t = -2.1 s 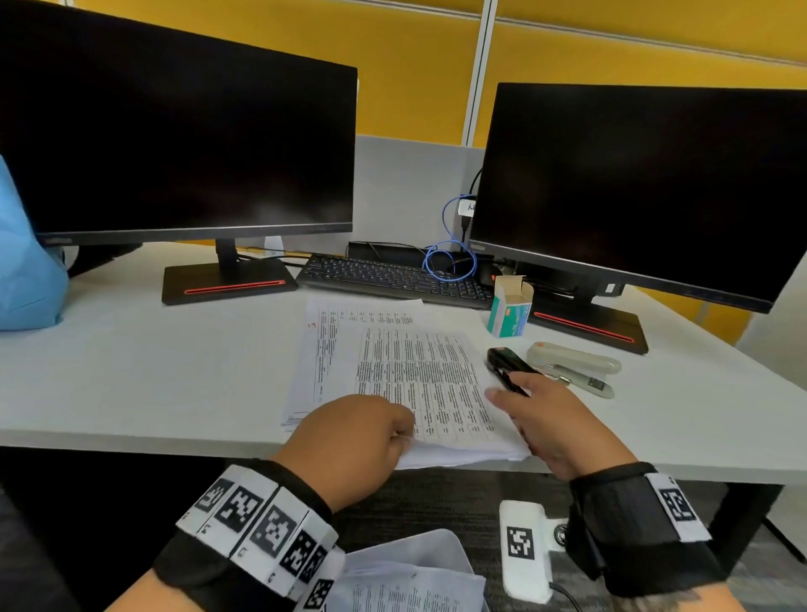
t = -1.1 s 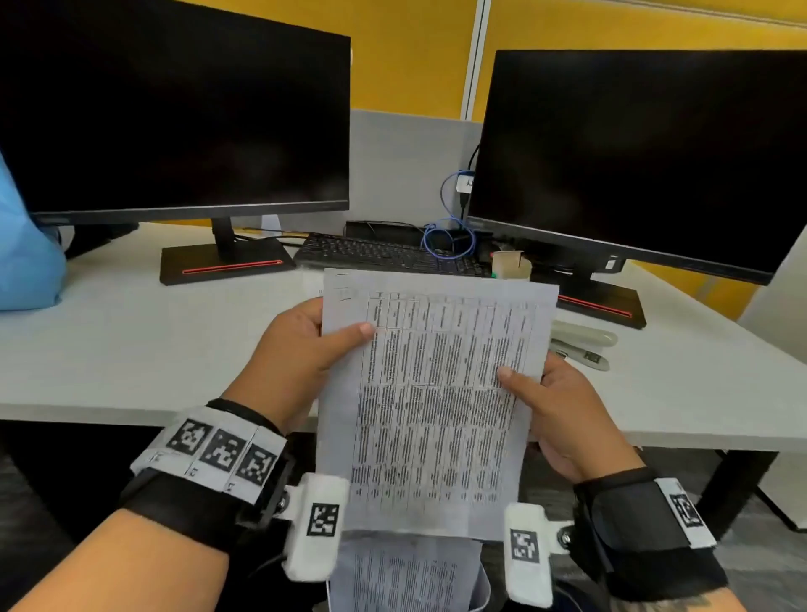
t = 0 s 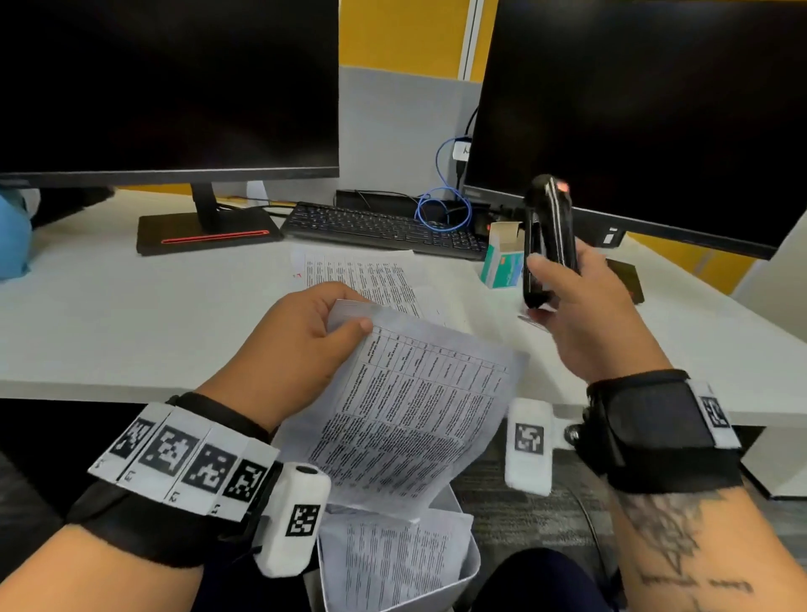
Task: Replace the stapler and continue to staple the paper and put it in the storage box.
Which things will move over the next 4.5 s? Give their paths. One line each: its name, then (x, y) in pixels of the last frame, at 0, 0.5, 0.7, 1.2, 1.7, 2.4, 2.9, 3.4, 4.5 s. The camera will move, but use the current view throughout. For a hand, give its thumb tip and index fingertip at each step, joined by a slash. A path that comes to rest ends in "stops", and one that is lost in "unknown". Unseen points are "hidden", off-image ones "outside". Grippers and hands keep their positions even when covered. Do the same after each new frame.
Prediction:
black stapler: (550, 240) (514, 288) (531, 283) (572, 287) (598, 299) (550, 259) (599, 285) (596, 284) (600, 260)
printed paper sheets: (403, 410) (428, 437) (436, 434) (438, 430) (432, 413) (444, 419) (431, 418) (434, 404) (417, 431)
left hand: (370, 317)/(373, 324) (436, 339)/(430, 339) (455, 341)/(445, 332) (430, 351)/(439, 350) (433, 340)/(434, 327) (467, 350)/(447, 296) (423, 358)/(419, 362) (429, 331)/(433, 269) (431, 371)/(438, 372)
right hand: (528, 259)/(537, 243) (485, 249)/(490, 307) (494, 246)/(504, 303) (556, 255)/(523, 275) (576, 275)/(544, 272) (516, 220)/(514, 279) (582, 255)/(534, 266) (588, 240)/(536, 264) (625, 206)/(568, 233)

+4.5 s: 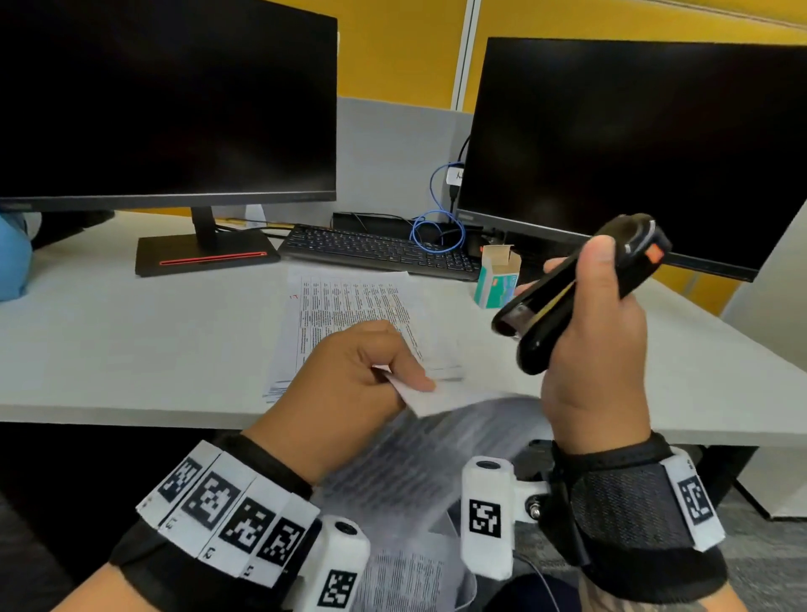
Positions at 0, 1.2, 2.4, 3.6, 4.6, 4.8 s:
black stapler: (580, 290) (508, 365) stops
printed paper sheets: (410, 454) (392, 455) (385, 563) (374, 610) stops
printed paper sheets with red mark: (353, 309) (353, 309) (353, 309) (353, 309) (347, 380) (370, 377)
left hand: (424, 393)/(431, 395) (366, 369)/(373, 359) (351, 472)/(368, 475) (353, 357)/(359, 345) (311, 324)/(328, 333) (311, 363)/(328, 328)
right hand: (603, 239)/(553, 261) (493, 350)/(501, 354) (447, 485)/(434, 491) (399, 444)/(378, 426) (433, 426)/(424, 428) (453, 366)/(452, 362)

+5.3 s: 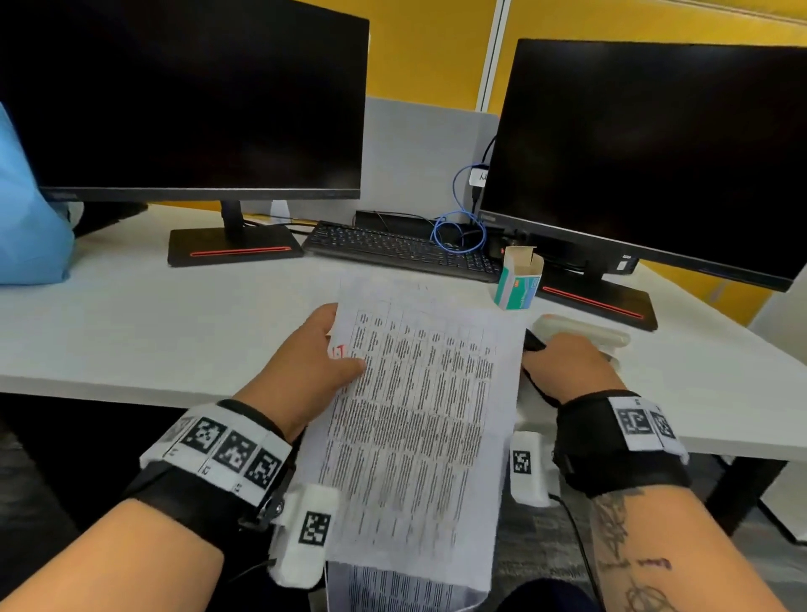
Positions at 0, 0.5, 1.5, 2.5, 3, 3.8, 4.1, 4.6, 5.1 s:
black stapler: (535, 353) (561, 259) (568, 278) (563, 265) (565, 273) (582, 282) (563, 262) (561, 263) (605, 284)
printed paper sheets with red mark: (410, 435) (433, 435) (456, 423) (465, 420) (466, 420) (461, 424) (474, 419) (473, 417) (451, 434)
left hand: (369, 361)/(370, 321) (432, 329)/(419, 363) (439, 353)/(464, 353) (465, 332)/(458, 345) (455, 366)/(471, 360) (451, 338)/(438, 297) (483, 346)/(469, 310) (478, 355)/(481, 315) (420, 372)/(436, 381)
right hand: (526, 346)/(543, 357) (526, 227)/(516, 248) (564, 220)/(525, 254) (559, 211)/(520, 244) (570, 227)/(519, 260) (576, 244)/(536, 269) (558, 210)/(513, 247) (568, 207)/(515, 249) (641, 228)/(579, 244)

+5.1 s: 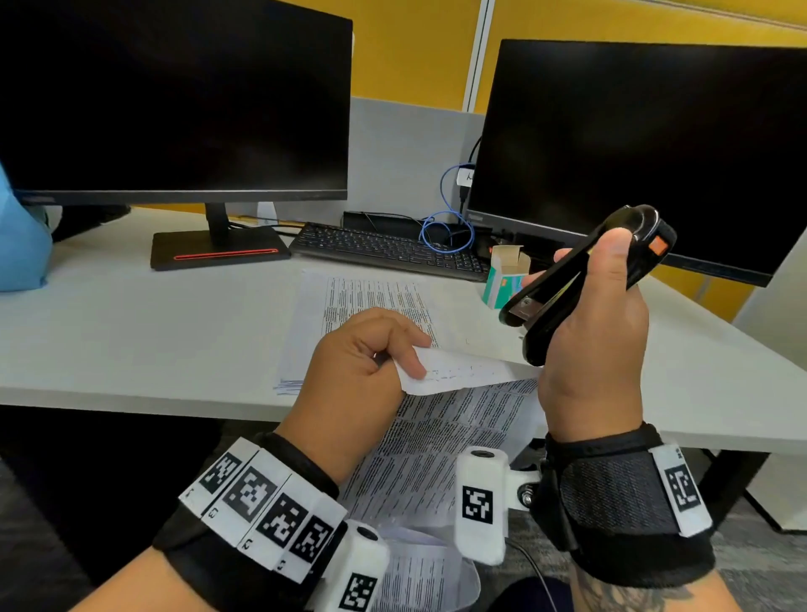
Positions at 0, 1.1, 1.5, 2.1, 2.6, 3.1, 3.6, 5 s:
black stapler: (585, 283) (513, 361) (513, 365) (513, 373) stops
printed paper sheets with red mark: (435, 435) (398, 449) (394, 451) (399, 517) (399, 545) (389, 578) (394, 573) (394, 573)
printed paper sheets: (359, 303) (359, 303) (359, 303) (359, 303) (359, 303) (359, 303) (359, 303) (367, 337)
left hand: (405, 373)/(419, 383) (349, 346)/(356, 350) (352, 355)/(360, 354) (377, 440)/(384, 444) (350, 474)/(356, 476) (400, 475)/(406, 465) (356, 382)/(358, 353) (321, 320)/(325, 330)
right hand: (618, 226)/(559, 243) (499, 355)/(508, 349) (448, 393)/(450, 384) (473, 446)/(458, 460) (454, 476)/(444, 477) (438, 523)/(437, 523) (418, 369)/(394, 351) (416, 365)/(419, 368)

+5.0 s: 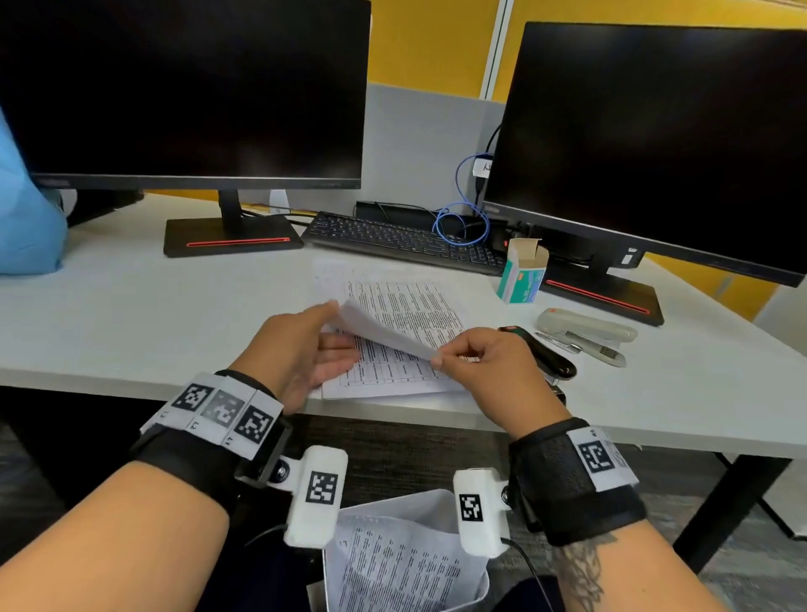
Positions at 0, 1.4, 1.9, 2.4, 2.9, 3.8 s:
black stapler: (542, 355) (542, 355) (530, 352) (616, 261) (564, 285) (585, 279)
printed paper sheets: (388, 328) (409, 376) (398, 390) (428, 410) (512, 436) (536, 420)
left hand: (335, 310)/(338, 321) (316, 310)/(331, 296) (339, 262)/(350, 249) (387, 292)/(390, 304) (469, 321)/(453, 347) (522, 365)/(486, 365)
right hand: (432, 358)/(434, 361) (443, 342)/(438, 332) (511, 350)/(523, 356) (587, 254)/(592, 257) (551, 226)/(520, 258) (563, 227)/(530, 273)

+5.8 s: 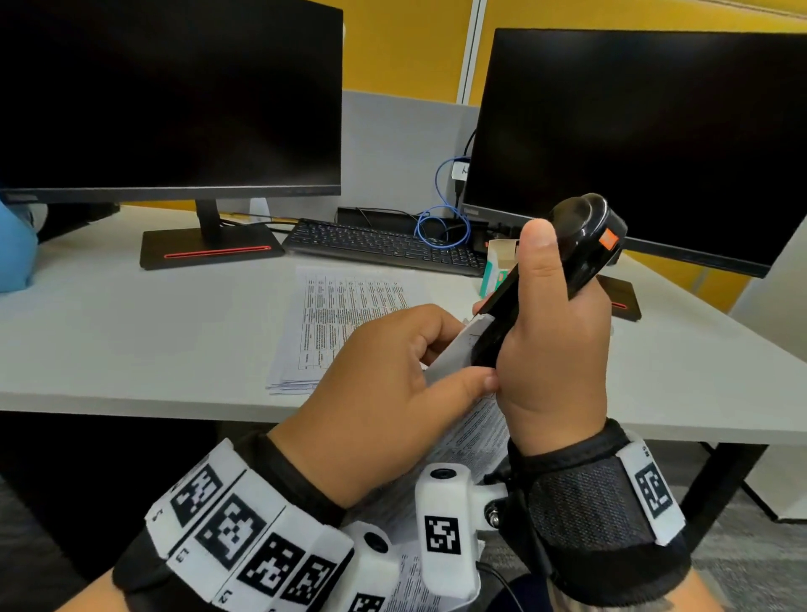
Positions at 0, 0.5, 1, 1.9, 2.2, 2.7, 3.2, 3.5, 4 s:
black stapler: (550, 275) (591, 298) (606, 299) (564, 256) (567, 257) (550, 266) (574, 314) (541, 362) (507, 349)
printed paper sheets: (467, 435) (442, 408) (444, 391) (449, 413) (460, 420) (472, 424) (430, 413) (397, 435) (405, 416)
left hand: (503, 375)/(485, 357) (409, 358)/(418, 362) (433, 337)/(426, 330) (456, 341)/(449, 342) (500, 374)/(481, 328) (497, 360)/(469, 351) (396, 377)/(389, 379) (387, 384)/(383, 385) (380, 331)/(379, 324)
right hand: (534, 226)/(507, 276) (616, 258)/(568, 262) (612, 241)/(555, 251) (555, 197)/(535, 257) (547, 201)/(531, 265) (538, 220)/(505, 265) (592, 243)/(568, 272) (524, 329)/(523, 332) (502, 335)/(513, 316)

